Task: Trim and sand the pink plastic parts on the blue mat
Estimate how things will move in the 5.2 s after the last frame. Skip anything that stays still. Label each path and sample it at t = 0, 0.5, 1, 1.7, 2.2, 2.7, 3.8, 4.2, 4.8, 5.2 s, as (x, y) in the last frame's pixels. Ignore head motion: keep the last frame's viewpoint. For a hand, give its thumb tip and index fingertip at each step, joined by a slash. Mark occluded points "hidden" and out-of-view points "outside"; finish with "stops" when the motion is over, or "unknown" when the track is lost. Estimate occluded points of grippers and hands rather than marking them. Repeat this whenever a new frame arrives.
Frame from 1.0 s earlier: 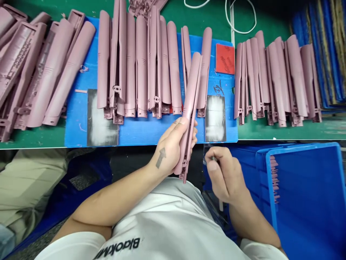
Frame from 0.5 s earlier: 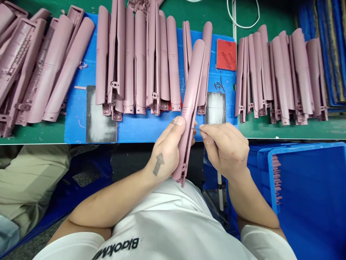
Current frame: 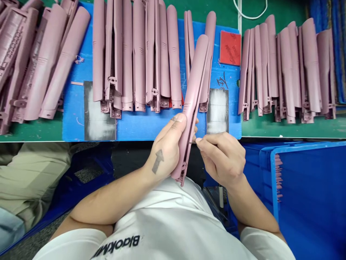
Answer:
pink plastic hinged shell: (192, 108) (190, 106) (186, 107) (182, 102) (191, 117) (133, 56) hidden hidden hidden hidden
pink plastic hinged shell: (244, 74) (244, 74) (244, 74) (244, 74) (244, 74) (244, 74) (165, 132) (166, 131) (161, 118) (155, 113)
small metal trimming knife: (198, 142) (194, 161) (202, 135) (182, 184) (205, 123) (259, 107) (172, 135) (170, 136) (177, 176) (177, 190)
left hand: (188, 109)/(196, 122) (190, 104)/(195, 118) (185, 102)/(194, 118) (184, 97)/(194, 113) (187, 109)/(198, 128) (146, 80)/(134, 68) (112, 12)/(160, 74) (123, 21)/(163, 74) (120, 9)/(159, 62) outside/(147, 51)
right hand: (202, 145)/(194, 143) (197, 162)/(189, 164) (202, 140)/(198, 136) (189, 179)/(182, 182) (183, 129)/(192, 129) (248, 102)/(254, 106) (177, 139)/(168, 134) (181, 135)/(167, 136) (182, 176)/(168, 181) (184, 189)/(171, 190)

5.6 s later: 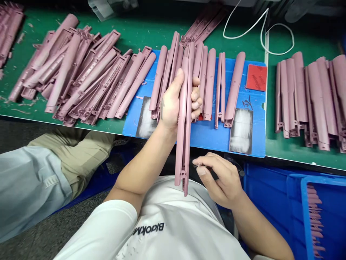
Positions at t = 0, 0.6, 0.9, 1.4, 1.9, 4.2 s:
pink plastic hinged shell: (184, 123) (186, 127) (190, 127) (195, 138) (197, 141) (167, 76)
small metal trimming knife: (198, 165) (207, 173) (216, 169) (208, 160) (207, 162) (295, 114)
left hand: (177, 57)/(200, 81) (179, 55)/(204, 84) (184, 59)/(208, 89) (214, 87)/(201, 102) (210, 78)/(207, 97) (200, 4)/(182, 38)
right hand: (199, 168)/(193, 166) (207, 161)/(201, 165) (207, 172)/(203, 169) (196, 168)/(192, 168) (200, 167)/(187, 162) (274, 120)/(290, 120)

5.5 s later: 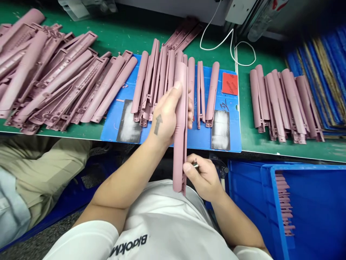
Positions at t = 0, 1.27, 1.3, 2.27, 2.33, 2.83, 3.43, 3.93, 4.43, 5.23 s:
pink plastic hinged shell: (180, 129) (176, 131) (176, 131) (171, 126) (171, 126) (169, 126) (173, 124) (174, 126) (173, 133) (176, 130)
small metal trimming knife: (195, 166) (185, 156) (186, 157) (191, 184) (193, 183) (200, 168) (192, 168) (192, 165) (188, 168) (189, 151)
left hand: (179, 72)/(192, 93) (178, 76)/(188, 96) (178, 76)/(188, 96) (172, 70)/(185, 91) (172, 69)/(184, 90) (166, 67)/(183, 90) (159, 80)/(183, 87) (166, 85)/(179, 85) (172, 90)/(174, 79) (173, 91)/(177, 84)
right hand: (184, 165)/(185, 172) (190, 155)/(181, 156) (189, 157)/(181, 158) (194, 185)/(186, 183) (196, 182)/(188, 179) (200, 156)/(194, 156) (183, 176)/(177, 172) (178, 170)/(180, 173) (173, 174)/(177, 176) (174, 153)/(179, 158)

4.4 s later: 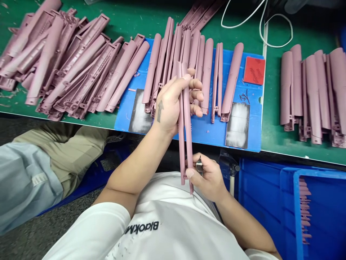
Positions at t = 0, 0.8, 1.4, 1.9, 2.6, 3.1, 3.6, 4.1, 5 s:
pink plastic hinged shell: (185, 126) (187, 123) (183, 118) (175, 117) (177, 127) (178, 130) (179, 132) (192, 128) (186, 147)
small metal trimming knife: (200, 165) (202, 147) (203, 155) (195, 188) (202, 164) (201, 164) (200, 165) (208, 166) (223, 125)
left hand: (187, 77)/(190, 64) (189, 78)/(194, 70) (176, 58)/(183, 73) (150, 56)/(171, 63) (159, 57)/(181, 59) (157, 50)/(182, 70) (155, 40)/(186, 72) (193, 82)/(203, 85) (195, 118)/(201, 129)
right hand: (183, 170)/(188, 172) (186, 148)/(190, 154) (183, 154)/(191, 147) (185, 166)/(182, 155) (187, 161)/(182, 163) (184, 163)/(183, 164) (185, 166)/(183, 166) (189, 165)/(196, 165) (226, 133)/(220, 127)

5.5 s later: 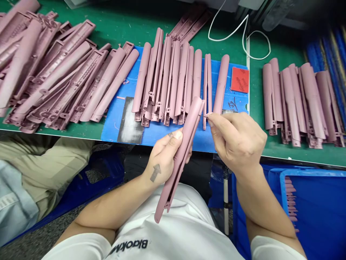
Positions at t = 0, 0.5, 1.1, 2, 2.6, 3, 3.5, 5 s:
pink plastic hinged shell: (180, 159) (180, 159) (180, 158) (179, 169) (169, 146) (176, 134) (177, 139) (164, 176)
small metal trimming knife: (208, 117) (205, 128) (197, 150) (224, 113) (202, 162) (194, 168) (196, 170) (173, 132)
left hand: (191, 130)/(190, 144) (187, 128)/(189, 148) (188, 128)/(189, 147) (193, 138)/(197, 149) (175, 125)/(171, 130) (179, 133)/(174, 118) (183, 142)/(167, 120) (156, 98)/(171, 130)
right hand: (214, 122)/(206, 116) (211, 133)/(202, 129) (202, 152)/(195, 149) (204, 121)/(207, 113) (179, 161)/(191, 162) (176, 165)/(176, 164) (179, 169)/(171, 166) (184, 136)/(171, 134)

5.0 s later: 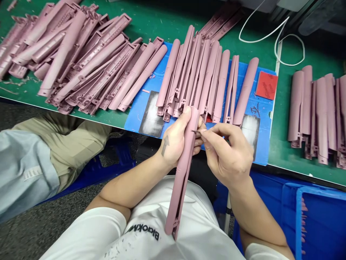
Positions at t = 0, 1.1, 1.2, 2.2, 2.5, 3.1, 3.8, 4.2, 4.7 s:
pink plastic hinged shell: (183, 172) (188, 153) (194, 144) (233, 85) (230, 87) stops
pink plastic hinged shell: (296, 108) (296, 108) (296, 108) (300, 103) (275, 110) (202, 142) (193, 140) (192, 138) (191, 131)
small metal trimming knife: (200, 131) (203, 180) (209, 172) (289, 128) (276, 153) (219, 176) (213, 153) (205, 151) (199, 184)
left hand: (194, 96)/(198, 129) (185, 83)/(196, 108) (205, 101)/(202, 109) (225, 128)/(238, 121) (242, 120)/(238, 97) (210, 88)/(217, 90) (203, 85)/(213, 97) (203, 92)/(214, 97) (194, 88)/(209, 94)
right hand: (210, 137)/(199, 133) (186, 176)/(192, 172) (189, 170)/(198, 167) (291, 127)/(299, 132) (257, 139)/(263, 150) (201, 166)/(200, 171) (216, 156)/(210, 154) (211, 152)/(203, 149) (204, 186)/(197, 182)

